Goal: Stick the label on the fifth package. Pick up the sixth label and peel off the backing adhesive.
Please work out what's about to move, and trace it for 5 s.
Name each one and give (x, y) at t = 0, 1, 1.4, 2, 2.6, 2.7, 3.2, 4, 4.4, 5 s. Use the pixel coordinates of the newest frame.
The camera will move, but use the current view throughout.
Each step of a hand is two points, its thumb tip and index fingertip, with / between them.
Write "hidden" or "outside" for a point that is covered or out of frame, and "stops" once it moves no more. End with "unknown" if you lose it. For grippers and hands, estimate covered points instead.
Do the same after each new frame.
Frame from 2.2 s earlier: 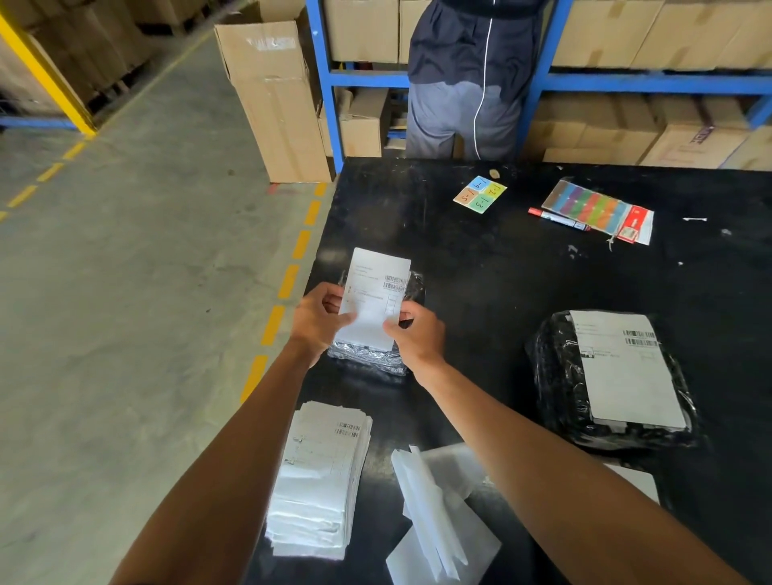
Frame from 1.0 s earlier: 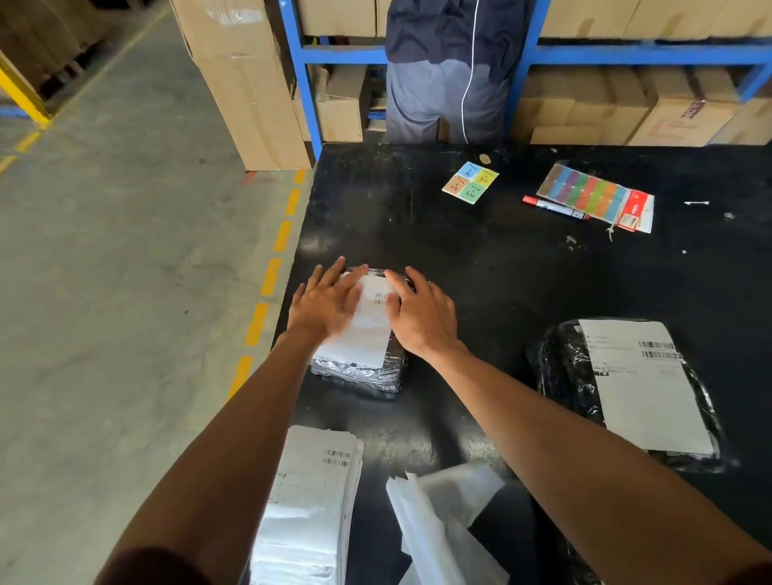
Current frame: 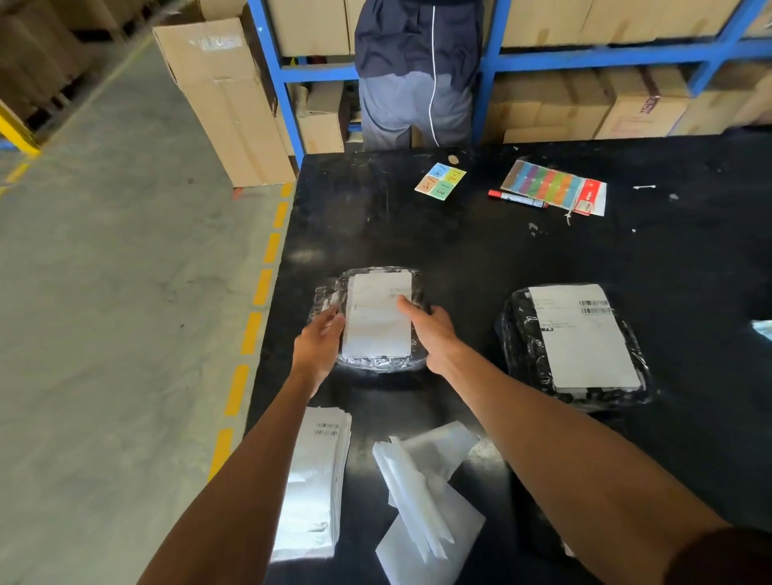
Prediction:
white shipping label: (378, 315) (583, 547) (619, 516) (621, 531) stops
black plastic-wrapped package: (381, 320) (558, 524) (598, 504) (603, 538) stops
white shipping label: (314, 458) (314, 458) (314, 458) (314, 458) (302, 457) (303, 460) (308, 447) (354, 376) (364, 352) (357, 354)
left hand: (340, 314)/(340, 308) (409, 442)/(391, 406) (416, 459)/(403, 422) (393, 461)/(390, 434) (280, 481)/(258, 456) (284, 481)/(260, 457) (294, 474)/(256, 458) (354, 374)/(348, 355) (373, 332)/(364, 324) (369, 330)/(356, 324)
right hand: (396, 297)/(412, 314) (598, 506)/(595, 489) (633, 476)/(623, 470) (514, 465)/(504, 444) (316, 450)/(337, 443) (313, 452)/(338, 442) (342, 440)/(346, 444) (382, 359)/(378, 344) (421, 305)/(408, 300) (414, 309)/(410, 311)

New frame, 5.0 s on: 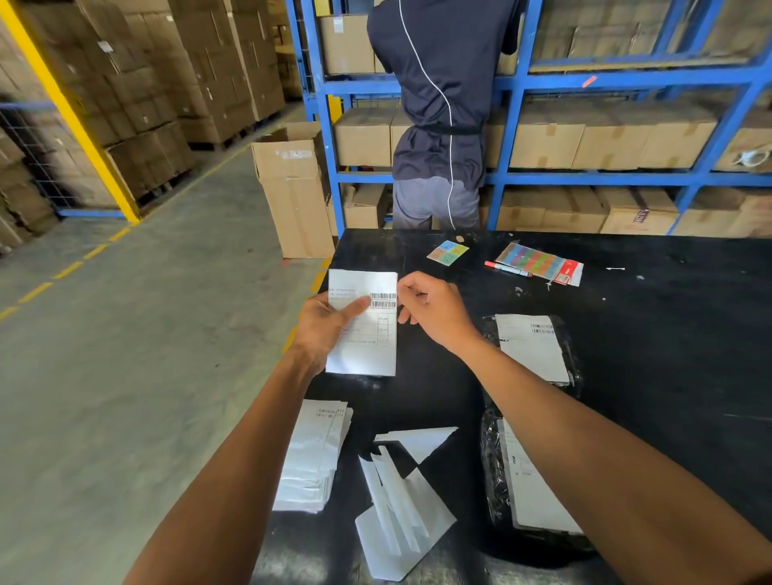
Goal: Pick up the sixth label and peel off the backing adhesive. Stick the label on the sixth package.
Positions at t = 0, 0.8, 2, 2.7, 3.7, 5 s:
white shipping label: (362, 323) (361, 326) (386, 309) (375, 285) (354, 336) (362, 320)
translucent label backing sheet: hidden hidden (411, 346) (405, 314) (404, 466) (399, 512)
left hand: (370, 298)/(363, 298) (371, 302)/(364, 302) (381, 287)/(385, 290) (361, 281)/(361, 281) (318, 339)/(326, 336) (343, 323)/(342, 319)
right hand: (398, 290)/(397, 294) (399, 296)/(398, 299) (392, 300)/(391, 306) (406, 280)/(405, 278) (421, 421)/(407, 421) (376, 330)/(376, 334)

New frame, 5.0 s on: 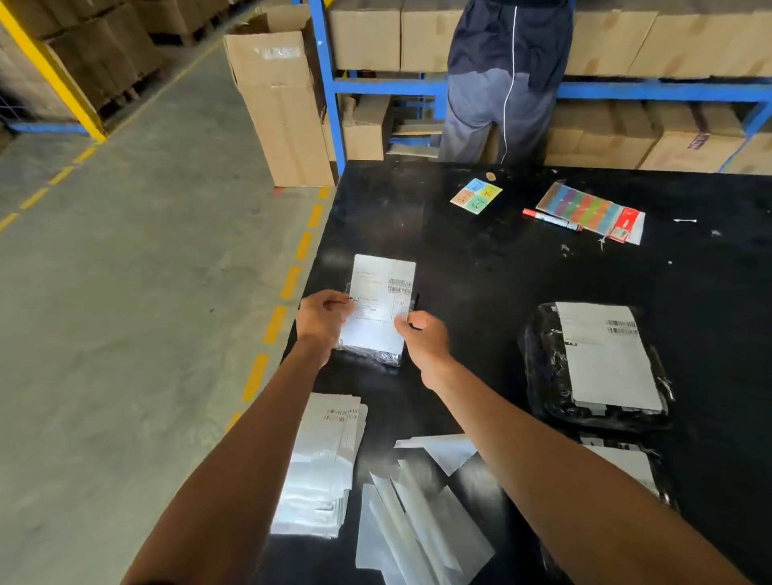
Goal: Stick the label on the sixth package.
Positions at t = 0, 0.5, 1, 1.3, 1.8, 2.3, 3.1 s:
small black plastic-wrapped package: (376, 328) (376, 328) (376, 328) (376, 328) (383, 323) (415, 347) (555, 455)
white shipping label: (378, 304) (373, 305) (376, 306) (378, 312) (382, 318) (412, 341) (562, 451)
left hand: (354, 307)/(352, 304) (353, 313)/(349, 304) (356, 316)/(349, 286) (367, 301)/(375, 290) (369, 287)/(370, 278) (373, 321)/(365, 307) (452, 465)/(440, 431)
right hand: (396, 317)/(396, 320) (390, 322)/(391, 323) (394, 327)/(398, 318) (400, 306)/(391, 292) (405, 292)/(415, 284) (418, 319)/(432, 317) (598, 436)/(587, 421)

